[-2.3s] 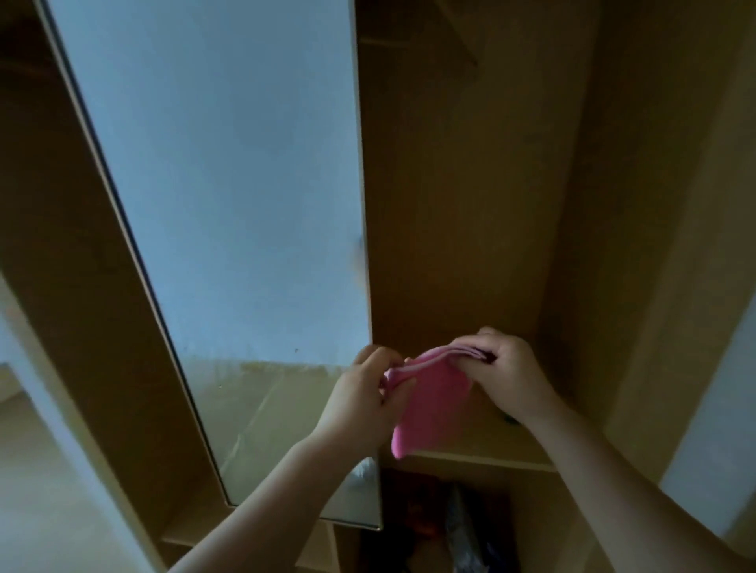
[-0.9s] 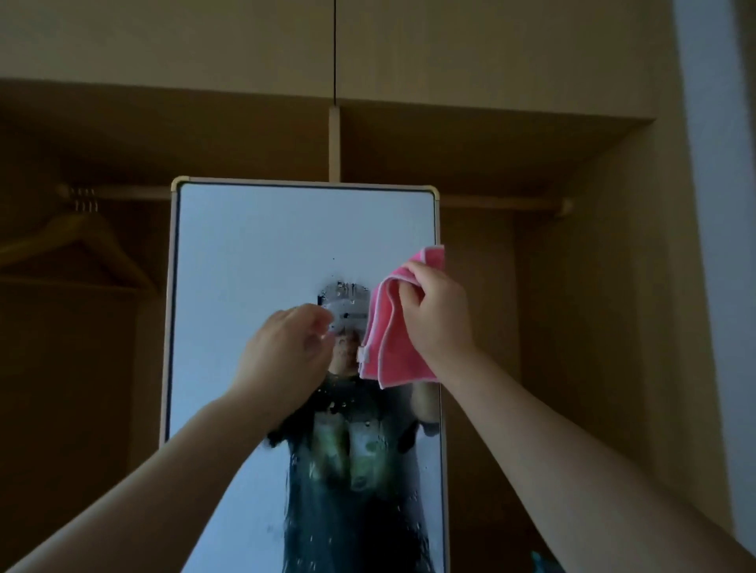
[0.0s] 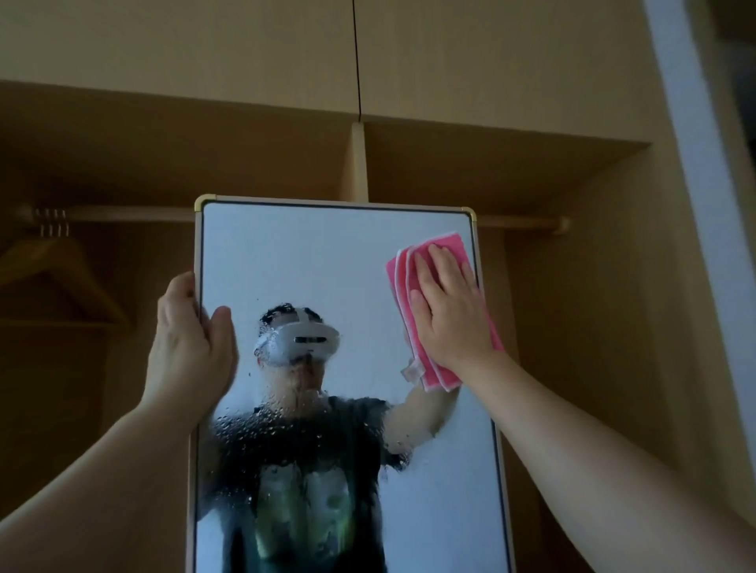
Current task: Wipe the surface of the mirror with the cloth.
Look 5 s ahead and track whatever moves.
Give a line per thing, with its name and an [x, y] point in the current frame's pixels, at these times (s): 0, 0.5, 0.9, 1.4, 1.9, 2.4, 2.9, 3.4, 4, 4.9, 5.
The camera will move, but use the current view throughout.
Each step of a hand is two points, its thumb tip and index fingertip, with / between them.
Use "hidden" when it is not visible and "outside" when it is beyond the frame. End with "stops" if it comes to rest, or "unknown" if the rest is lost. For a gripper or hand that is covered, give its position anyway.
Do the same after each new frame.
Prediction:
pink cleaning cloth: [439, 311] [432, 290] [429, 285] [433, 342] [426, 394] [411, 312] [404, 272] [401, 301] [390, 384] [350, 276] [346, 271]
left hand: [222, 309]/[200, 277] [229, 313]/[207, 277] [227, 315]/[202, 279] [228, 317]/[200, 281] [228, 319]/[200, 283] [227, 318]/[200, 283] [228, 320]/[201, 283] [227, 320]/[201, 283] [202, 370]/[222, 401] [199, 381]/[220, 407] [201, 381]/[220, 406]
right hand: [415, 285]/[417, 255] [410, 269]/[417, 233] [411, 264]/[417, 230] [414, 324]/[419, 287] [401, 392]/[400, 346] [389, 300]/[389, 263] [380, 256]/[381, 221] [376, 292]/[378, 258] [368, 395]/[360, 350] [324, 279]/[323, 241] [319, 269]/[319, 231]

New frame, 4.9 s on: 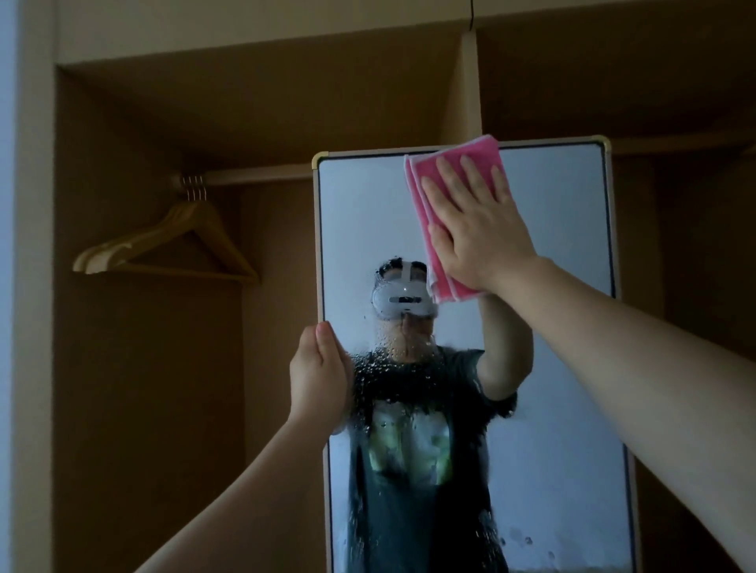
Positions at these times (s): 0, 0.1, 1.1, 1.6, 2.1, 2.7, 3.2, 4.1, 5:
pink cleaning cloth: [461, 217] [456, 211] [452, 302] [449, 363] [431, 315] [402, 213] [395, 289] [382, 328] [361, 215]
left hand: [315, 323]/[334, 348] [316, 323]/[334, 348] [318, 323]/[334, 350] [317, 321]/[335, 348] [317, 324]/[336, 349] [323, 338]/[335, 360] [322, 369]/[337, 392] [318, 386]/[330, 412] [320, 387]/[332, 412]
right hand: [431, 221]/[430, 179] [427, 210]/[425, 168] [422, 311]/[420, 265] [414, 371]/[411, 320] [404, 319]/[396, 276] [368, 217]/[366, 176] [365, 300]/[361, 253] [361, 337]/[347, 292] [327, 214]/[329, 173]

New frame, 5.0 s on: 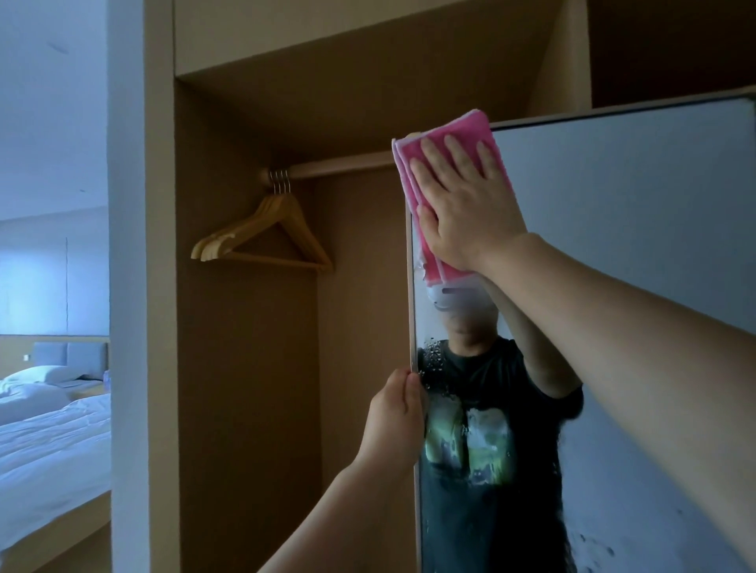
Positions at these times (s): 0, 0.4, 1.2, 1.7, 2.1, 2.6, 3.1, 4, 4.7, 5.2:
pink cleaning cloth: [454, 197] [452, 232] [457, 346] [457, 344] [457, 347] [458, 443] [462, 494] [464, 491] [511, 396] [541, 502]
left hand: [410, 371]/[422, 396] [410, 376]/[423, 396] [408, 405]/[437, 406] [405, 492]/[436, 510] [413, 515]/[435, 529] [411, 526]/[434, 536] [405, 533]/[431, 544] [407, 487]/[436, 536] [414, 493]/[433, 538] [413, 494]/[429, 540]
right hand: [419, 197]/[420, 156] [415, 242]/[420, 196] [424, 358]/[419, 307] [422, 352]/[420, 301] [419, 356]/[422, 303] [422, 448]/[427, 393] [425, 500]/[431, 446] [429, 489]/[435, 434] [472, 396]/[476, 344] [502, 505]/[508, 447]

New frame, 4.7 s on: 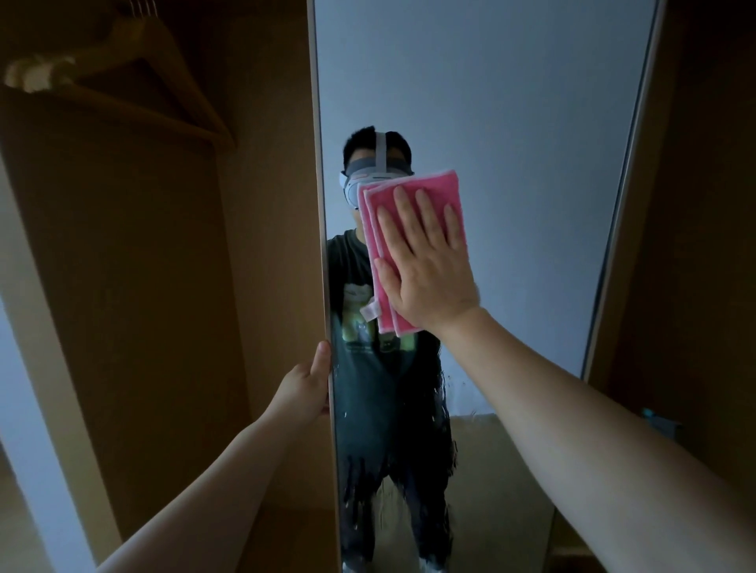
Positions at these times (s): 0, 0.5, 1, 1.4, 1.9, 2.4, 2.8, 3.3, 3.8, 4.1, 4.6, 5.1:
pink cleaning cloth: [415, 252] [432, 339] [440, 366] [470, 317] [503, 270] [522, 349] [526, 376] [565, 274] [569, 274] [555, 362] [552, 385] [553, 382]
left hand: [325, 343]/[343, 380] [324, 344]/[340, 383] [326, 344]/[342, 375] [322, 341]/[341, 360] [322, 341]/[341, 368] [323, 345]/[341, 379] [320, 346]/[336, 379] [321, 346]/[338, 381] [320, 348]/[338, 382] [320, 348]/[342, 379] [320, 361]/[347, 388] [318, 419]/[340, 422]
right hand: [380, 254]/[385, 204] [401, 345]/[409, 298] [419, 368]/[416, 327] [440, 316]/[445, 269] [467, 262]/[482, 214] [493, 342]/[515, 300] [498, 370]/[515, 328] [533, 262]/[558, 214] [536, 267]/[561, 221] [527, 356]/[549, 313] [520, 378]/[544, 337] [517, 379]/[541, 338]

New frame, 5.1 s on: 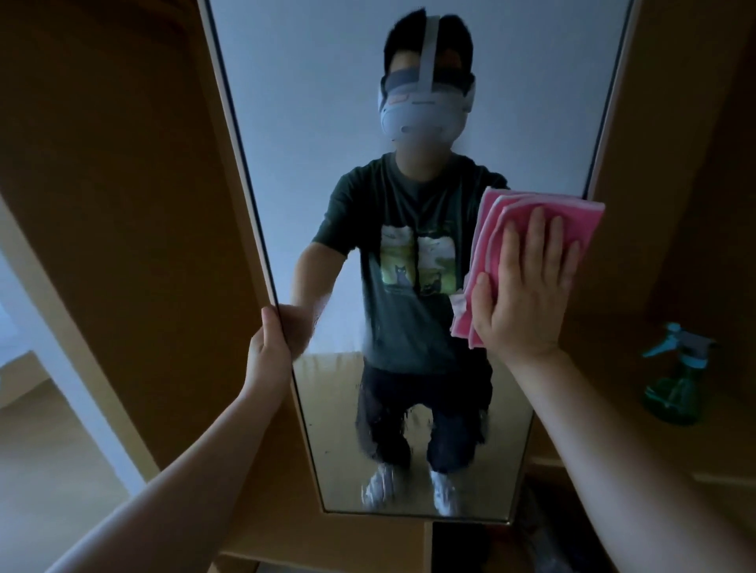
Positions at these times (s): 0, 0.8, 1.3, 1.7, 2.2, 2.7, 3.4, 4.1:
pink cleaning cloth: [526, 268] [521, 277] [520, 293] [512, 356] [503, 393] [492, 306] [464, 334] [439, 404]
left hand: [268, 308]/[301, 317] [270, 339]/[302, 351] [275, 352]/[310, 365] [278, 356]/[304, 370] [278, 366]/[310, 374] [276, 369]/[310, 375] [276, 369]/[310, 378] [278, 374]/[312, 393]
right hand: [484, 266]/[514, 213] [478, 271]/[504, 219] [481, 294]/[506, 239] [478, 354]/[499, 308] [473, 386]/[489, 346] [455, 305]/[471, 250] [432, 340]/[432, 294] [414, 404]/[407, 368]

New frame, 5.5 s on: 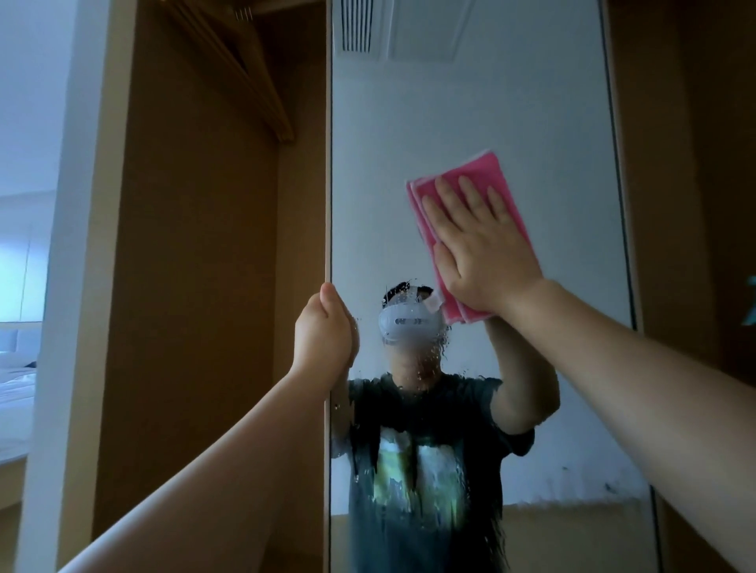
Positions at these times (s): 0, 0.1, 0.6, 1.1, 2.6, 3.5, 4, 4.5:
pink cleaning cloth: [470, 236] [465, 261] [446, 345] [408, 232] [384, 265] [381, 329] [374, 414] [377, 496]
left hand: [320, 280]/[344, 309] [321, 279]/[344, 310] [322, 281]/[346, 311] [322, 279]/[346, 313] [323, 376]/[341, 415] [321, 391]/[323, 436] [317, 406]/[342, 428] [315, 409]/[346, 428]
right hand: [439, 245]/[433, 201] [435, 268]/[427, 222] [415, 357]/[406, 305] [379, 235]/[374, 196] [356, 277]/[343, 238] [345, 339]/[343, 291] [327, 416]/[346, 362] [341, 492]/[347, 433]

